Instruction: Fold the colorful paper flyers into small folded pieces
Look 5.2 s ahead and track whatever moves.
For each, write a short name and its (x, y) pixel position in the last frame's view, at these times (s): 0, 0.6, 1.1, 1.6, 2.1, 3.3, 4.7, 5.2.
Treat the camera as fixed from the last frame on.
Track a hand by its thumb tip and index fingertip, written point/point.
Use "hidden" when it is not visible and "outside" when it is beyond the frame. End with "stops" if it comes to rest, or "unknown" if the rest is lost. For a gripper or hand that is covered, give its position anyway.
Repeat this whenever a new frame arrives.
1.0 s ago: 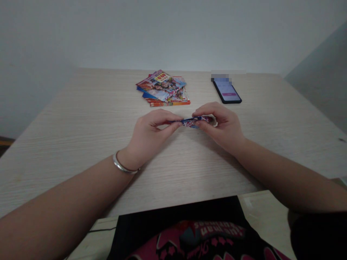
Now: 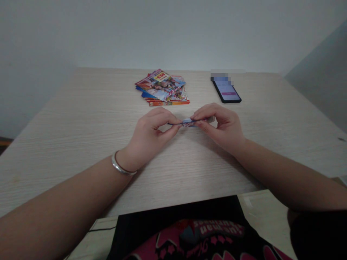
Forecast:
colorful folded paper flyer: (189, 122) (188, 119) (187, 116) (187, 116) (187, 116) (188, 117) (186, 109) (186, 117)
left hand: (179, 123)/(179, 128) (185, 125)/(180, 131) (184, 127)/(180, 131) (185, 127)/(179, 131) (185, 127)/(182, 129) (176, 123)/(179, 124) (174, 119)/(166, 90) (174, 122)/(166, 86)
right hand: (195, 123)/(194, 121) (191, 124)/(191, 125) (190, 124)/(190, 127) (192, 124)/(191, 127) (191, 126)/(191, 127) (194, 123)/(194, 108) (202, 115)/(202, 95) (204, 109)/(202, 110)

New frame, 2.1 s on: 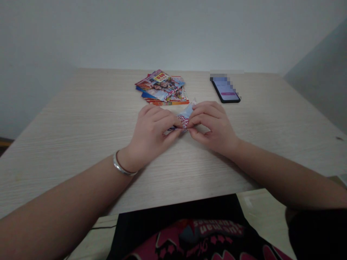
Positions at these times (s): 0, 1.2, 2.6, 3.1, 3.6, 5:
colorful folded paper flyer: (185, 118) (186, 119) (184, 110) (184, 118) (187, 121) (185, 123)
left hand: (183, 129)/(180, 130) (174, 124)/(177, 126) (172, 120)/(164, 92) (172, 123)/(164, 89) (182, 142)/(184, 135) (180, 144)/(187, 137)
right hand: (189, 127)/(188, 129) (191, 125)/(191, 110) (199, 116)/(200, 97) (201, 110)/(199, 111) (204, 114)/(202, 111) (191, 125)/(193, 108)

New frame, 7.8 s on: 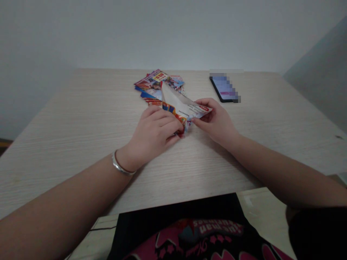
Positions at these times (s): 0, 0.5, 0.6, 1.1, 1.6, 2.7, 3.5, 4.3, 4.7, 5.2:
colorful folded paper flyer: (181, 113) (183, 120) (183, 120) (183, 120) (186, 121) (182, 124) (184, 119) (186, 116) (187, 118) (189, 119)
left hand: (184, 133)/(180, 132) (182, 139)/(182, 135) (183, 140)/(184, 136) (183, 138)/(183, 135) (185, 130)/(181, 130) (176, 134)/(182, 107) (180, 123)/(180, 118) (182, 122)/(183, 121) (178, 121)/(182, 122) (184, 126)/(187, 124)
right hand: (190, 120)/(192, 105) (192, 121)/(191, 112) (192, 121)/(191, 113) (192, 121)/(190, 113) (191, 125)/(187, 120) (193, 122)/(194, 122) (195, 119)/(188, 117) (194, 119)/(190, 117) (191, 121)/(191, 116) (190, 124)/(188, 122)

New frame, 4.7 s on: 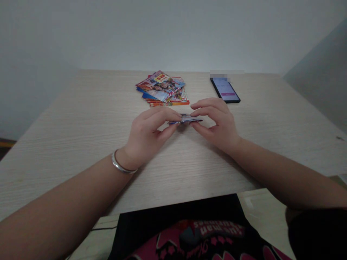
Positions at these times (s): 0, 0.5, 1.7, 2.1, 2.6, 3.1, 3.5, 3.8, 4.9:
colorful folded paper flyer: (185, 120) (187, 121) (184, 125) (183, 124) (183, 121) (184, 120) (184, 118) (184, 120) (193, 116)
left hand: (177, 123)/(181, 124) (182, 127)/(185, 125) (182, 129)/(177, 132) (181, 129)/(177, 131) (180, 129)/(175, 132) (182, 130)/(177, 133) (180, 128)/(179, 131) (182, 130)/(178, 132) (186, 135)/(186, 121)
right hand: (190, 122)/(190, 118) (189, 125)/(187, 123) (187, 127)/(188, 129) (188, 126)/(189, 128) (189, 125)/(190, 126) (189, 125)/(188, 126) (192, 123)/(190, 125) (190, 127)/(190, 129) (202, 110)/(203, 97)

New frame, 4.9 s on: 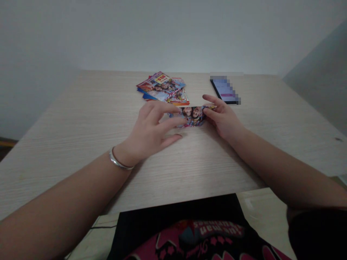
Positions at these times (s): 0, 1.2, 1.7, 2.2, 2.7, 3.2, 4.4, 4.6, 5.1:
colorful folded paper flyer: (191, 116) (181, 118) (182, 119) (182, 120) (183, 124) (185, 123) (186, 125) (185, 127) (183, 131)
left hand: (183, 135)/(183, 121) (178, 138)/(174, 126) (181, 138)/(177, 128) (179, 139)/(176, 128) (178, 138)/(177, 124) (181, 144)/(187, 134) (183, 140)/(181, 135) (183, 139)/(185, 119) (186, 148)/(179, 106)
right hand: (199, 110)/(201, 98) (205, 123)/(199, 123) (191, 119)/(196, 119) (188, 124)/(196, 97) (191, 119)/(188, 110) (193, 118)/(188, 109) (189, 122)/(183, 111) (190, 122)/(182, 114) (192, 126)/(185, 120)

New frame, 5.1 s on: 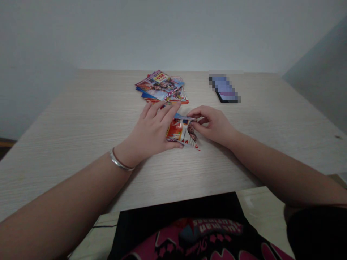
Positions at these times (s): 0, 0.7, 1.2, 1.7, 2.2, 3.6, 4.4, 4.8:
left hand: (186, 147)/(178, 105) (186, 144)/(181, 108) (186, 143)/(175, 108) (180, 151)/(179, 115) (169, 143)/(174, 135) unknown
right hand: (192, 125)/(185, 119) (194, 118)/(195, 115) (187, 135)/(184, 129) (191, 131)/(191, 130) (193, 132)/(192, 130) (193, 116)/(195, 125) (193, 118)/(190, 120) (190, 125)/(190, 122)

